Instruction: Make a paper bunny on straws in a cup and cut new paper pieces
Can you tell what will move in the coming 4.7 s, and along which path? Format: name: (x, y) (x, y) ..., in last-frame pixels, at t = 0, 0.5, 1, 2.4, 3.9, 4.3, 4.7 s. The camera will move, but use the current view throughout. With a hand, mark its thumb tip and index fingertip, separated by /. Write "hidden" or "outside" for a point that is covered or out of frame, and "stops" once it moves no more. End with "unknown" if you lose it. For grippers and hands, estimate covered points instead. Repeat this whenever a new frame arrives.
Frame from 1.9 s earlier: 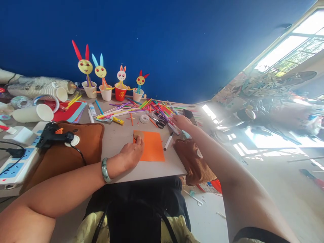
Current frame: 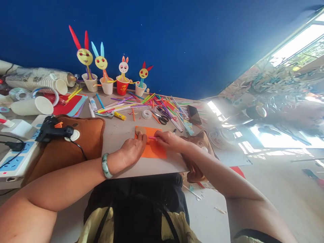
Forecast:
white pen: (177, 126) (177, 126) (177, 126) hidden (155, 116) (149, 110) (147, 115)
pink and white pen: (153, 138) (149, 142) hidden (173, 118) hidden (180, 119) (180, 119)
right hand: (156, 139)/(156, 140) (150, 148)/(149, 142) (150, 148)/(147, 143) (174, 119)/(173, 119) (152, 111)/(147, 111) (143, 111)/(140, 114) (142, 115)/(142, 118)

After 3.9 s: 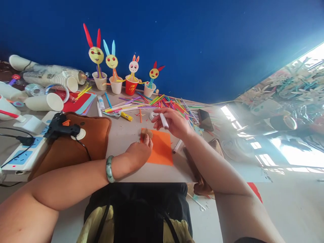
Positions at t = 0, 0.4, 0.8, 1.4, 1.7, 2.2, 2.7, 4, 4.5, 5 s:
white pen: (164, 120) (157, 113) (155, 117) (159, 116) stops
right hand: (161, 115)/(155, 114) (151, 114)/(148, 116) (150, 117)/(149, 121) (155, 113)/(156, 120) (154, 114)/(155, 120) stops

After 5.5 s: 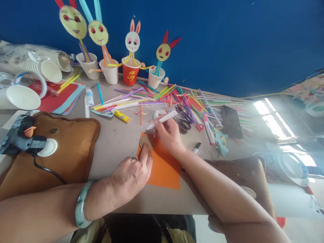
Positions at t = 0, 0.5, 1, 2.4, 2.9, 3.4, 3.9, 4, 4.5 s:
white pen: (162, 120) (163, 119) (162, 119) (149, 121) (146, 122) (148, 121) (152, 120) (153, 119) (155, 119)
right hand: (153, 118)/(156, 122) (155, 117)/(159, 123) (154, 118)/(158, 122) (140, 124)/(145, 129) (138, 124)/(146, 131) (139, 124)/(146, 129) (144, 121)/(149, 126) (146, 121)/(151, 126) (150, 121)/(153, 125)

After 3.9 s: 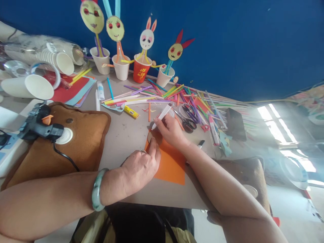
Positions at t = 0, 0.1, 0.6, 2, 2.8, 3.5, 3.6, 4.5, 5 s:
white pen: (161, 117) (162, 116) (164, 117) (180, 133) (177, 134) (179, 144) (179, 145) (175, 163) (162, 161)
left hand: (148, 156)/(157, 143) (148, 157)/(157, 143) (147, 157)/(156, 144) (144, 145)/(151, 141) (147, 146)/(154, 144) stops
right hand: (154, 118)/(158, 123) (155, 118)/(160, 123) (159, 118)/(161, 122) (173, 133)/(172, 134) (171, 134)/(170, 135) (172, 141)/(173, 143) (172, 142)/(173, 145) (167, 156)/(169, 160) (160, 162)/(157, 160)

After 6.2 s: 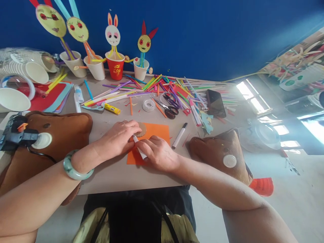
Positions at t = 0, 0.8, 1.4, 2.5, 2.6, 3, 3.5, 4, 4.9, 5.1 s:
large cardboard disc: (141, 130) (141, 130) (141, 130) (136, 129) (136, 130) (129, 128) (120, 125) (110, 122) stops
white pen: (140, 148) (151, 147) (161, 120) (160, 116) stops
left hand: (136, 141)/(141, 134) (131, 138)/(140, 136) (130, 138)/(140, 136) (132, 138)/(136, 119) (133, 135)/(136, 119) (119, 124)/(120, 112) (119, 129)/(121, 132) (144, 158)/(142, 161) (132, 151)/(138, 153) (132, 151)/(137, 151)
right hand: (138, 155)/(132, 145) (150, 147)/(147, 148) (155, 126)/(152, 123) (153, 133)/(153, 122) (153, 135)/(153, 124) (154, 135)/(155, 125) (155, 135)/(154, 126) stops

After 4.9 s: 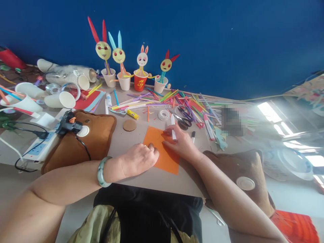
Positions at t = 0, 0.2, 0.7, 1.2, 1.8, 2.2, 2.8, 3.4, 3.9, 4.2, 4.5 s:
large cardboard disc: (130, 125) (130, 125) (130, 125) (130, 125) (130, 125) (130, 125) (151, 130) (151, 135) stops
white pen: (173, 127) (173, 128) (172, 127) (172, 128) (169, 128) (135, 117) (161, 120) (161, 125) stops
left hand: (145, 153)/(150, 156) (145, 153)/(149, 155) (144, 153)/(150, 156) (146, 153)/(150, 155) (146, 156)/(149, 160) (147, 156)/(149, 161) (147, 156)/(148, 164) (148, 156)/(151, 159) (147, 156)/(151, 157) (150, 156)/(152, 156) (152, 156)/(152, 153)
right hand: (166, 141)/(166, 132) (166, 141)/(166, 132) (166, 141)/(165, 132) (166, 141)/(165, 132) (159, 138)/(159, 132) (133, 130)/(130, 122) (153, 136)/(154, 126) (155, 142)/(155, 132) (155, 141)/(155, 132) (156, 141)/(155, 133) (161, 141)/(157, 133)

